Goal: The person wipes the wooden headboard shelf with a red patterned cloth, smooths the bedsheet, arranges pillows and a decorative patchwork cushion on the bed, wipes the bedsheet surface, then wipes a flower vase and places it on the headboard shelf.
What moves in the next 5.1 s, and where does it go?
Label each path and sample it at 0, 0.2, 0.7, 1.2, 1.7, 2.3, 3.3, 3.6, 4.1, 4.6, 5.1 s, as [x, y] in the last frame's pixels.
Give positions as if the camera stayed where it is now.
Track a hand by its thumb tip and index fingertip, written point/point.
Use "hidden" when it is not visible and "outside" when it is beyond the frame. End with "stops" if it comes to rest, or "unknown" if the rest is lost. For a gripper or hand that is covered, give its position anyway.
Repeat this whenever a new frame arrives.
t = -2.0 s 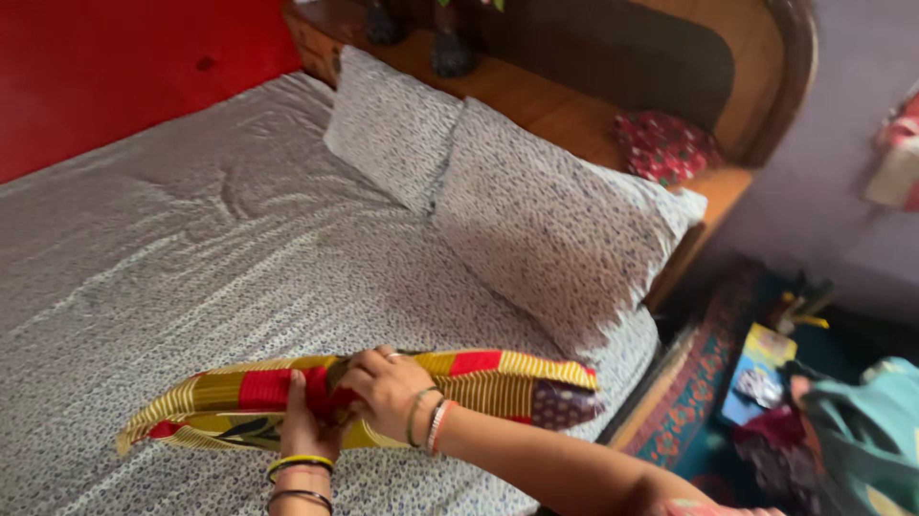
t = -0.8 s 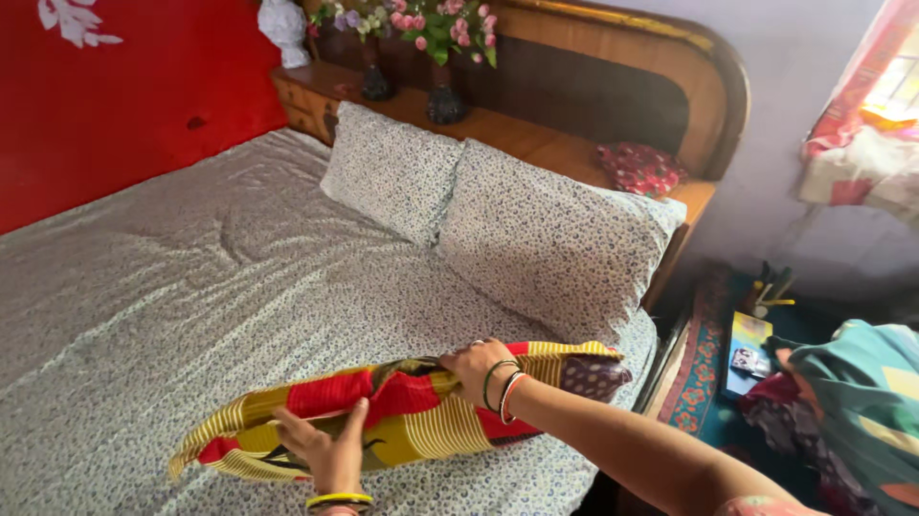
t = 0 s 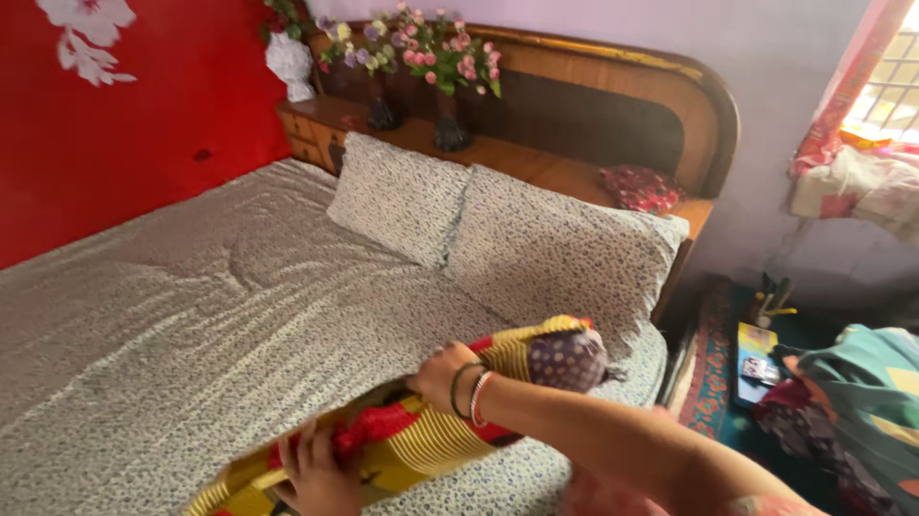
red and yellow patchwork cushion: [402, 430] [394, 408] [376, 273] [432, 256] [421, 241] [430, 263] [424, 250] [428, 250] [415, 247] [410, 245] [321, 226]
left hand: [358, 443]/[323, 424] [345, 419]/[313, 394] [350, 255]/[334, 223] [399, 250]/[399, 210] [411, 247]/[414, 210] [453, 254]/[455, 220] [471, 255]/[473, 222] [451, 241]/[447, 206] [413, 260]/[415, 228] [379, 255]/[374, 220] [311, 233]/[302, 214]
right hand: [432, 398]/[421, 392] [418, 363]/[407, 359] [415, 254]/[418, 245] [444, 234]/[453, 207] [454, 235]/[467, 214] [460, 250]/[466, 224] [476, 238]/[480, 216] [458, 233]/[467, 210] [419, 266]/[444, 221] [406, 231]/[407, 216] [330, 225]/[335, 212]

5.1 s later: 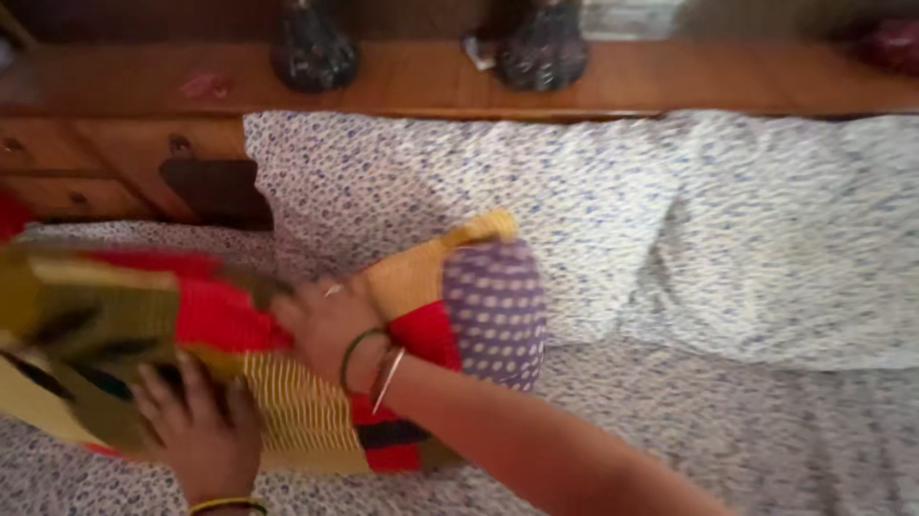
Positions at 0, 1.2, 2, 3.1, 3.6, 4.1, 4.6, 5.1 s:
red and yellow patchwork cushion: [258, 358] [210, 245] [218, 263] [91, 389] [108, 383] [145, 359] [182, 281] [183, 292]
left hand: [238, 384]/[181, 353] [283, 361]/[227, 339] [310, 363]/[259, 329] [243, 407]/[179, 406] [251, 406]/[165, 381] [253, 372]/[225, 356] [295, 371]/[276, 335] [258, 366]/[244, 350]

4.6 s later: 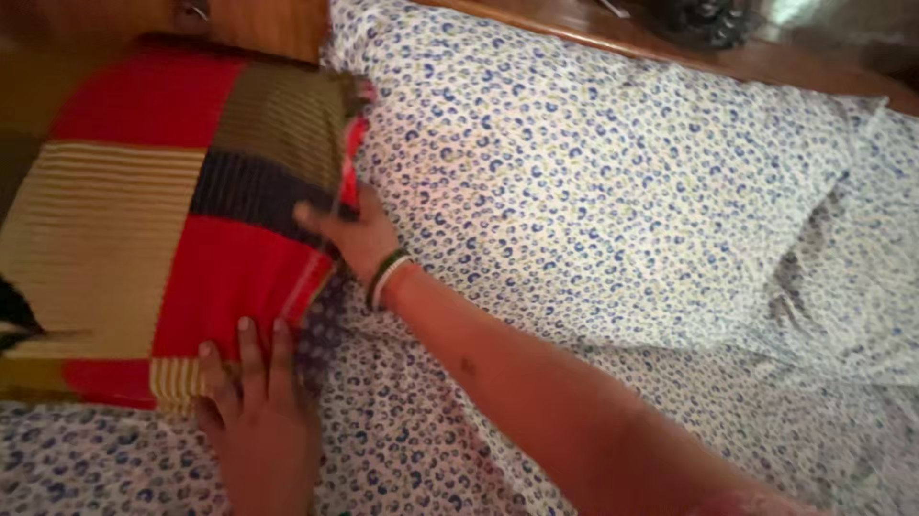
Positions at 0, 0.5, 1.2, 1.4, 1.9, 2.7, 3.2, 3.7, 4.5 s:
red and yellow patchwork cushion: [144, 229] [143, 247] [106, 247] [69, 225] [74, 163] [81, 147] [80, 163] [154, 138] [190, 124]
left hand: [298, 383]/[276, 329] [254, 373]/[236, 347] [331, 379]/[327, 370] [317, 363]/[307, 320] [319, 361]/[264, 303] [243, 347]/[161, 326] [201, 322]/[88, 312] [187, 235]/[58, 236] [280, 215]/[168, 149]
right hand: [289, 208]/[314, 174] [302, 326]/[312, 269] [305, 212]/[273, 237] [255, 205]/[253, 193] [270, 162]/[301, 132] [269, 196]/[289, 164] [271, 262]/[314, 215] [284, 211]/[347, 163] [199, 164]/[117, 29]

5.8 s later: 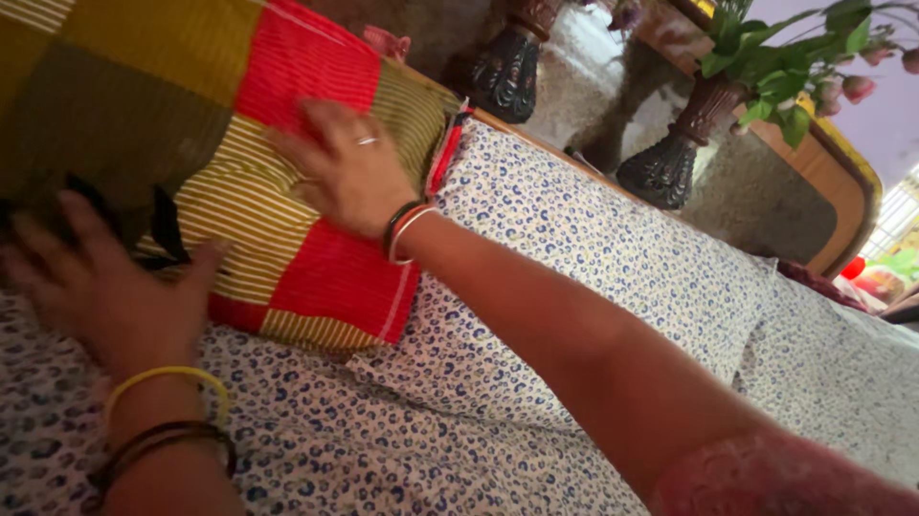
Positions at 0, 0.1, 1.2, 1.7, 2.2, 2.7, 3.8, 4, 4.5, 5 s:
red and yellow patchwork cushion: [201, 165] [198, 163] [215, 177] [248, 192] [266, 206] [263, 208] [187, 262] stops
left hand: [213, 243]/[52, 199] [188, 234]/[30, 199] [138, 209]/[69, 197] [259, 292]/[153, 192] [283, 288]/[197, 198] [315, 314]/[252, 192] outside outside unknown
right hand: [300, 185]/[267, 134] [284, 207]/[227, 170] [261, 304]/[237, 237] [295, 353]/[277, 292] [286, 361]/[279, 307] outside/[286, 426] outside/[179, 481] outside/[179, 475] outside/[349, 485] [617, 504]/[596, 430]

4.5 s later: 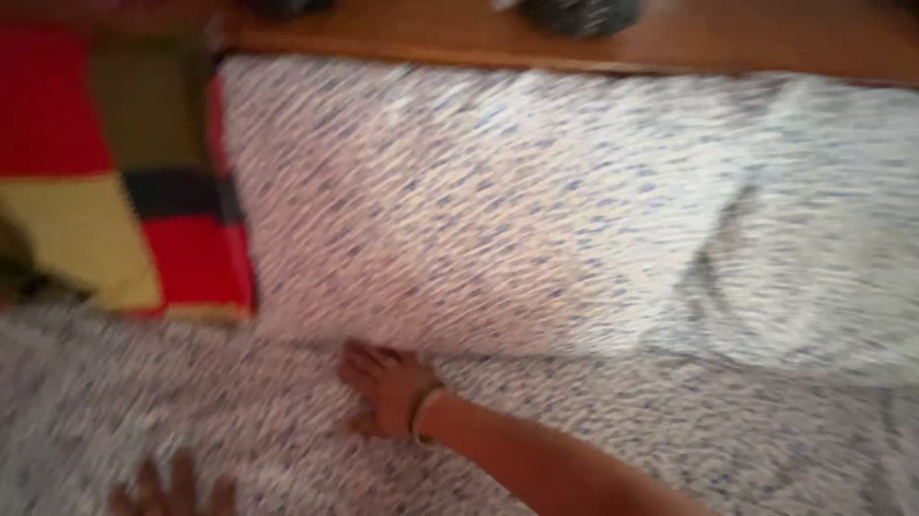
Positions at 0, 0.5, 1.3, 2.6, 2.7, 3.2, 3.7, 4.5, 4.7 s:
red patterned cloth: outside outside outside outside outside outside [746, 328] outside outside
right hand: [348, 427]/[341, 366] [548, 387]/[546, 316] [891, 406]/outside outside outside outside [692, 282]/[687, 252] outside/[436, 490] outside

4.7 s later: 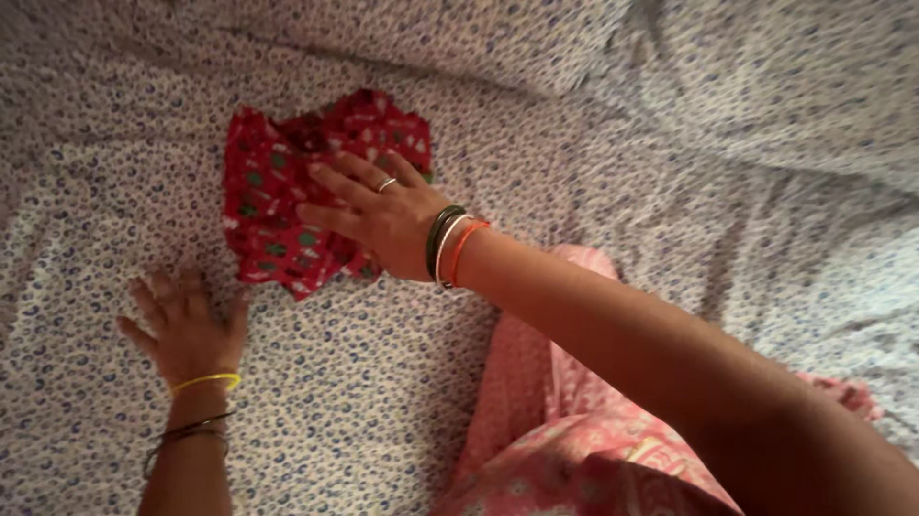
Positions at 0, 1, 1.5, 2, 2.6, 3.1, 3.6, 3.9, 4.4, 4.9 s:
red patterned cloth: [323, 193] [289, 191] [248, 206] [245, 193] [265, 183] [287, 191] [283, 210] [198, 100] [209, 109] [232, 112]
left hand: [244, 294]/[183, 262] [242, 324]/[198, 297] [254, 352]/[199, 331] [271, 352]/[218, 325] [303, 313]/[258, 289] [310, 319]/[264, 294] [297, 300]/[229, 301] [285, 233]/[214, 308] [315, 241]/[240, 321] [324, 229]/[242, 312]
right hand: [368, 252]/[300, 208] [286, 281]/[229, 251] [251, 314]/[195, 279] [261, 304]/[211, 265] [313, 272]/[265, 240] [334, 282]/[280, 251] [308, 295]/[269, 268] [250, 161]/[190, 143] [273, 173]/[219, 147] [288, 173]/[246, 147]

